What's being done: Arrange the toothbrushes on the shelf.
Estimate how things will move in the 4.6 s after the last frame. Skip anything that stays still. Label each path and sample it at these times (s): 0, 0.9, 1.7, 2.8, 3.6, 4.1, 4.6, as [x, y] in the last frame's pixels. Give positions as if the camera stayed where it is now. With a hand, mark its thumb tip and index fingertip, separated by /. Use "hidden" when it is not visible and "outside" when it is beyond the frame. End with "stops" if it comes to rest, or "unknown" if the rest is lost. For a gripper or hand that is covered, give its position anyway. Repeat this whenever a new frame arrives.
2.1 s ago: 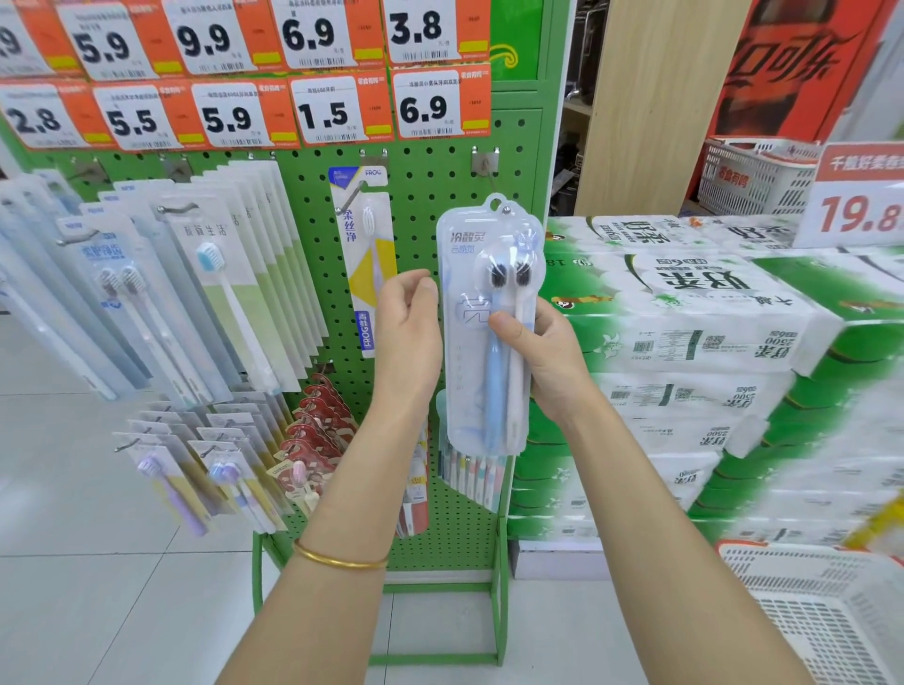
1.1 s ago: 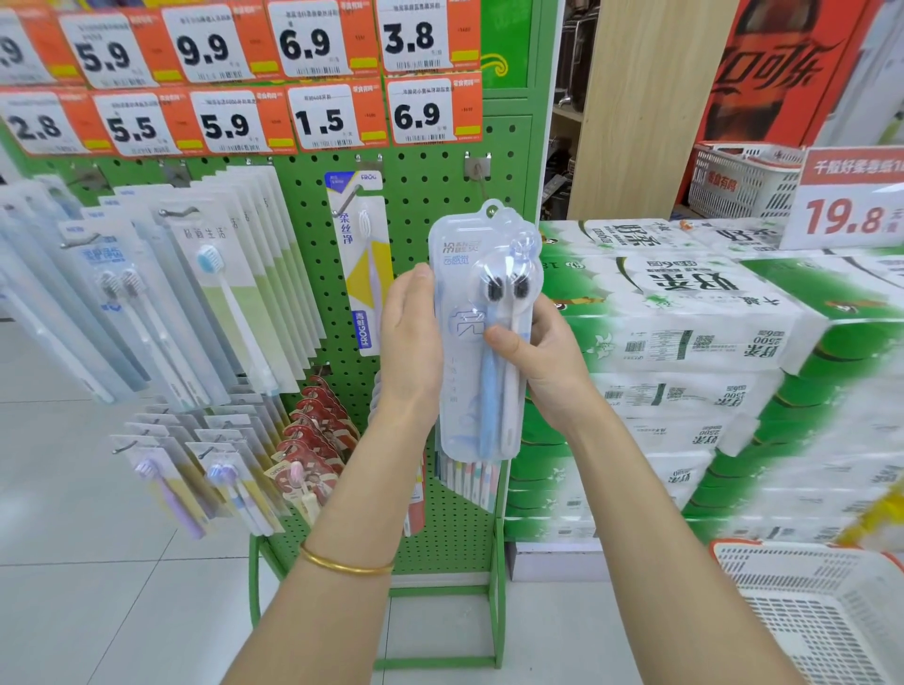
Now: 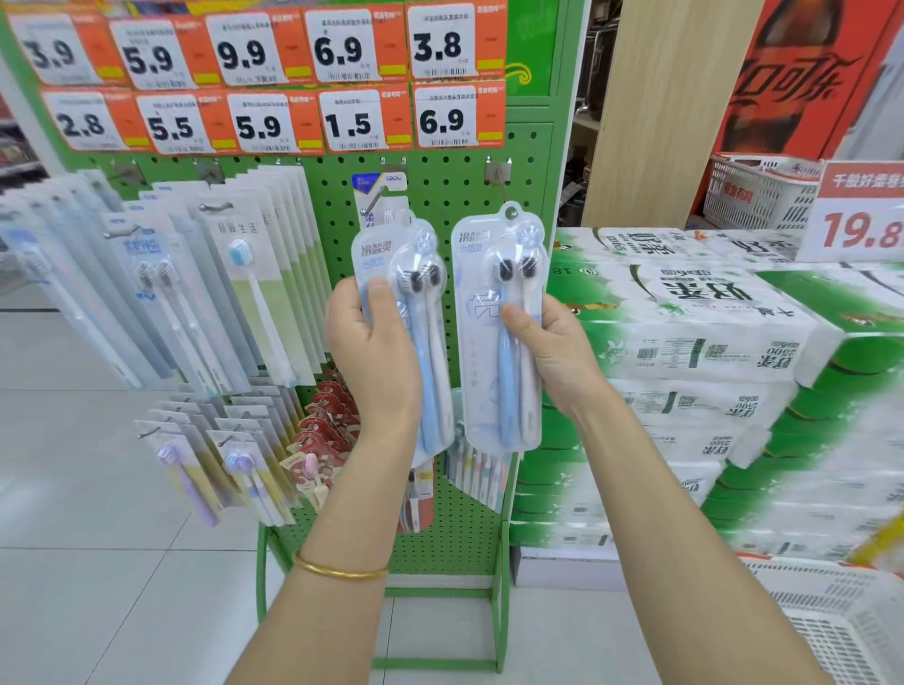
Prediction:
pale blue twin toothbrush pack: [500, 329] [488, 267] stops
pale blue twin toothbrush pack: [411, 339] [459, 387] [537, 472] [559, 439] [506, 463] [489, 473] [512, 443]
left hand: [372, 279]/[384, 312] [422, 308]/[426, 332] [561, 442]/[525, 389] [532, 538]/[534, 467] [532, 474]/[500, 442] [478, 373]/[468, 370] [463, 323]/[480, 326]
right hand: [500, 307]/[493, 300] [523, 288]/[540, 277] [561, 443]/[558, 451] [574, 458]/[592, 446] [527, 472]/[532, 452] [511, 485]/[518, 466] [535, 467]/[473, 455]

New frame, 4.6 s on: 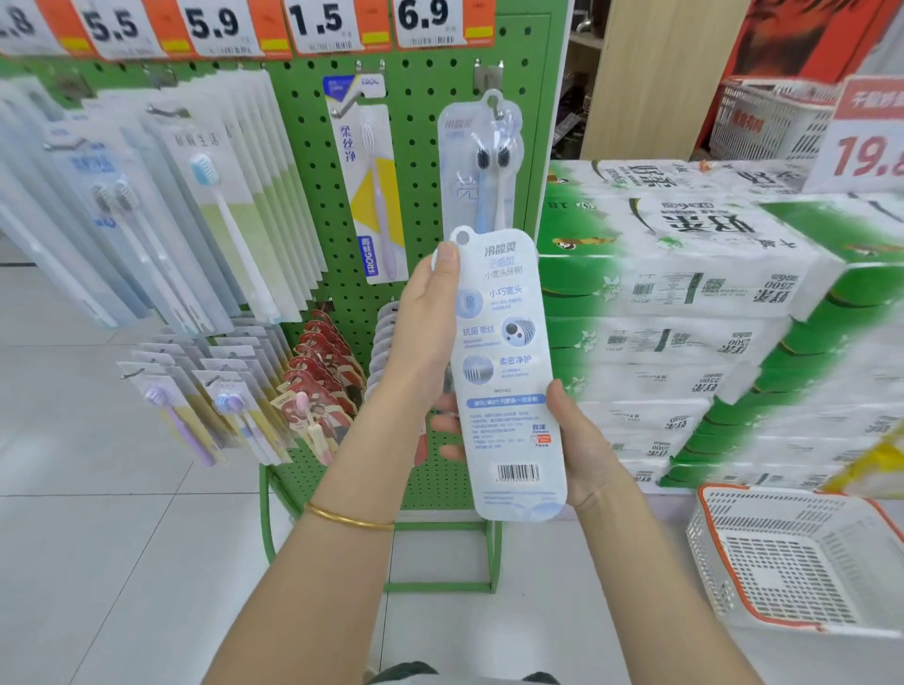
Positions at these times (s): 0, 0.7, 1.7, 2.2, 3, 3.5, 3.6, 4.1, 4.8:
pale blue twin toothbrush pack: [503, 374] [507, 257] [480, 223] [479, 214] stops
teal five-toothbrush pack: [472, 351] [472, 351] [472, 351] [472, 351] [454, 381] [462, 437] [462, 442] [495, 442] [556, 430]
left hand: [449, 242]/[468, 249] [503, 244]/[499, 215] [466, 243]/[433, 207] [455, 330]/[437, 301] [430, 401]/[424, 381] [427, 420]/[424, 406] [427, 421]/[421, 408] [497, 387]/[445, 369] [577, 488]/[554, 441]
right hand: [524, 386]/[463, 384] [470, 307]/[549, 242] [474, 245]/[517, 214] [529, 327]/[556, 300] [481, 403]/[481, 391] [491, 419]/[483, 415] [491, 422]/[484, 420] [532, 398]/[515, 407] [589, 414]/[573, 414]

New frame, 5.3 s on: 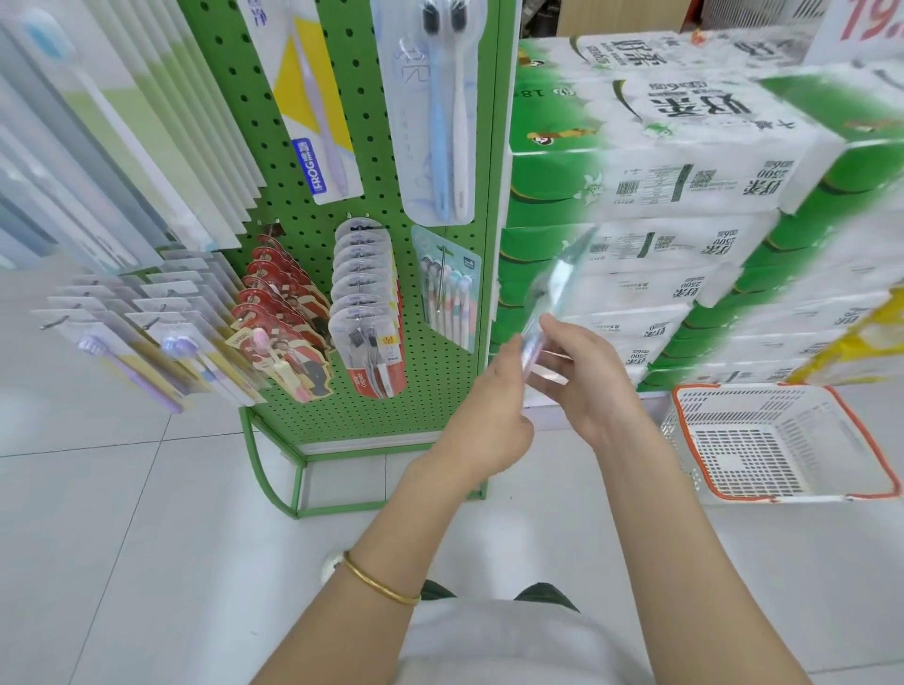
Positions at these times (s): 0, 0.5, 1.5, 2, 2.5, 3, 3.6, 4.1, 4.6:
teal five-toothbrush pack: [548, 304] [503, 348] [481, 362] [492, 361] [511, 369] [493, 381] [451, 370] [448, 369] [454, 320]
left hand: [518, 413]/[532, 331] [504, 383]/[495, 362] [410, 260]/[433, 276] [418, 264]/[450, 285] [477, 295]/[457, 288] [450, 321]/[468, 324] [383, 313]/[389, 292] [393, 321]/[397, 307] [397, 325]/[403, 311]
right hand: [538, 320]/[533, 330] [534, 343]/[526, 345] unknown

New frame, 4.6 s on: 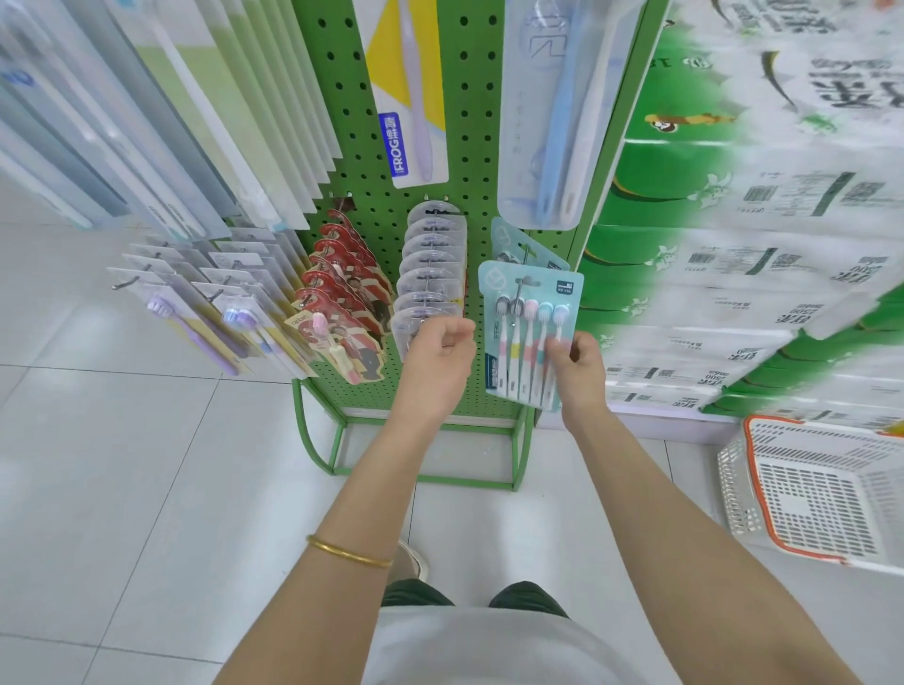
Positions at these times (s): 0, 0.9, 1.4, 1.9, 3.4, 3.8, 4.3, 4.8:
teal five-toothbrush pack: [528, 336] [527, 312] [524, 359] [525, 388] [516, 375] [527, 318] [527, 296] [529, 296]
teal five-toothbrush pack: [525, 246] [525, 246] [514, 291] [509, 305] [403, 348] [426, 351] [432, 362] [466, 382]
left hand: [467, 339]/[476, 323] [445, 324]/[459, 315] [448, 352]/[459, 340] [446, 376]/[454, 361] [365, 311]/[384, 330] [391, 305]/[403, 331] [398, 314]/[408, 333] [411, 325]/[433, 330]
right hand: [555, 338]/[556, 344] [526, 327]/[534, 311] [532, 366]/[537, 357] [530, 388]/[534, 375] [529, 368]/[536, 361] [534, 313]/[538, 312] [529, 297]/[550, 298] [564, 342]/[551, 349]

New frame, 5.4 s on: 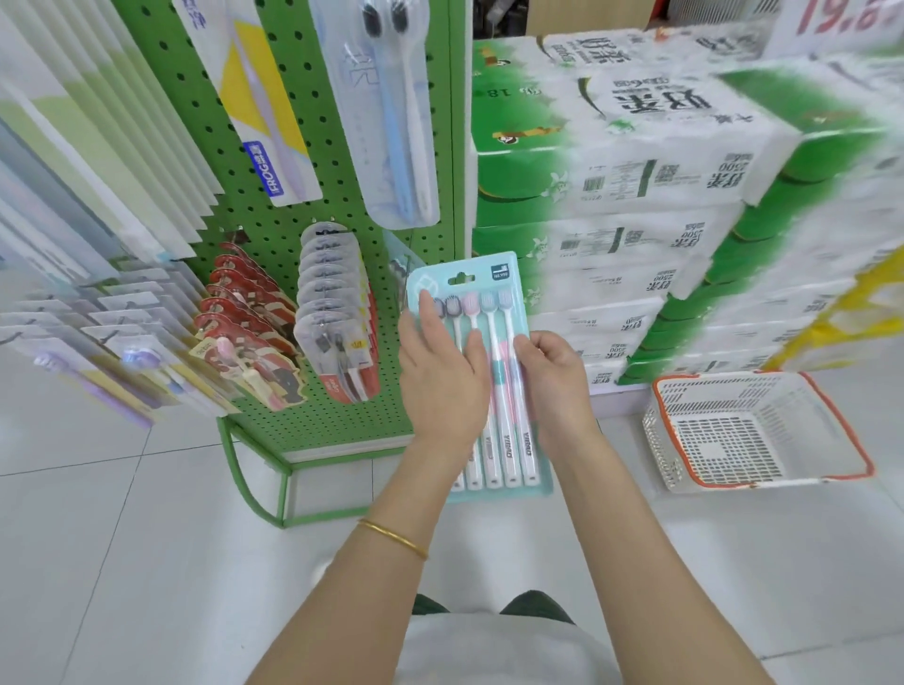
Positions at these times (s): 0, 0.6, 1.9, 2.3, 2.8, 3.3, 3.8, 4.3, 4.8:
teal five-toothbrush pack: [480, 376] [529, 333] [509, 389] [492, 337] [431, 410] [379, 396] [376, 383] [390, 336] [390, 318]
left hand: [474, 330]/[425, 299] [561, 424]/[519, 345] [467, 323]/[481, 344] [532, 334]/[481, 315] [426, 374]/[433, 359] [370, 349]/[362, 352] [378, 381]/[370, 348] [413, 355]/[374, 315] [410, 369]/[399, 328]
right hand: [516, 338]/[522, 352] [563, 311]/[553, 320] [517, 364]/[513, 351] [505, 366]/[512, 367] [452, 395]/[470, 355] [418, 363]/[431, 342] [428, 360]/[438, 342] [439, 330]/[442, 311] [437, 319]/[447, 305]

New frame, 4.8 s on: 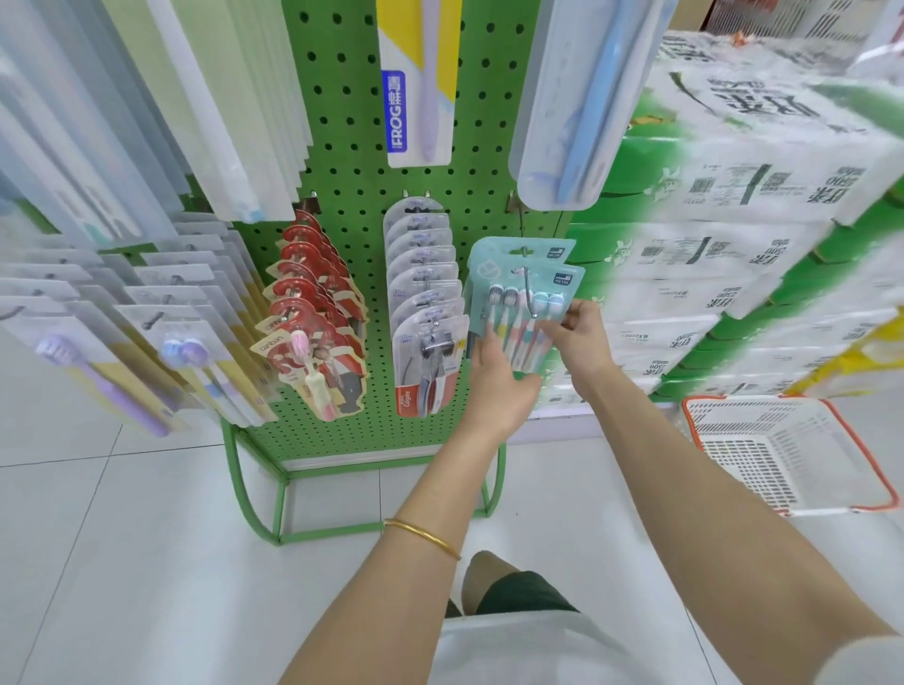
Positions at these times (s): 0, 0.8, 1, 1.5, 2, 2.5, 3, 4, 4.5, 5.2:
teal five-toothbrush pack: [523, 319] [521, 288] stops
red and white twin toothbrush pack: [428, 362] [428, 362] [428, 361] [428, 380] [427, 400] [410, 385] [406, 391] [460, 397] [433, 408] [435, 424]
left hand: [531, 382]/[508, 331] [399, 395]/[406, 381] [389, 388]/[375, 369] [368, 387]/[360, 368] [420, 329]/[421, 351] [408, 333]/[372, 301] [389, 572]/[360, 395] [458, 409]/[457, 394] [405, 273]/[404, 288] [402, 296]/[424, 301]
right hand: [542, 323]/[555, 307] [445, 369]/[473, 336] [436, 365]/[464, 337] [452, 367]/[450, 369] [453, 363]/[440, 360] [433, 320]/[425, 346] [457, 340]/[451, 387] [487, 391]/[490, 347] [458, 400]/[459, 363] [417, 455]/[412, 397]

